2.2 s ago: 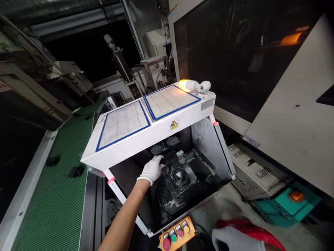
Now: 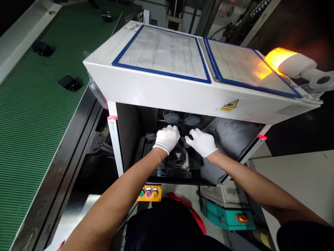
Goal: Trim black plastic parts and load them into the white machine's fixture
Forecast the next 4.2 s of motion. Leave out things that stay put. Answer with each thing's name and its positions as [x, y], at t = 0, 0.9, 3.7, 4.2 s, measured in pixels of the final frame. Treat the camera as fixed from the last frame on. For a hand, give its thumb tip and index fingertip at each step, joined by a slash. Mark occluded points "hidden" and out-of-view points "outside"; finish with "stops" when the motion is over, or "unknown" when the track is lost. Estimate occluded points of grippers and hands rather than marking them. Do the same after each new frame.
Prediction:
right hand: [187, 135]/[193, 135] [190, 133]/[191, 132] outside outside

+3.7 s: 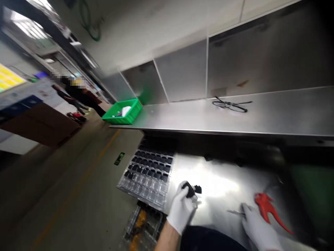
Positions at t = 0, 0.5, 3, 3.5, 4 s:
black plastic part: [188, 190] [207, 201] hidden [194, 197] [209, 202]
trimming knife with pale handle: [236, 213] [240, 213] [201, 213] [195, 209] [239, 208]
left hand: [191, 187]/[191, 182] [192, 185]/[206, 193] unknown
right hand: [250, 216]/[243, 214] [245, 214]/[245, 212] [213, 230]/[211, 234] [204, 226]/[202, 228] [239, 210]/[237, 221]

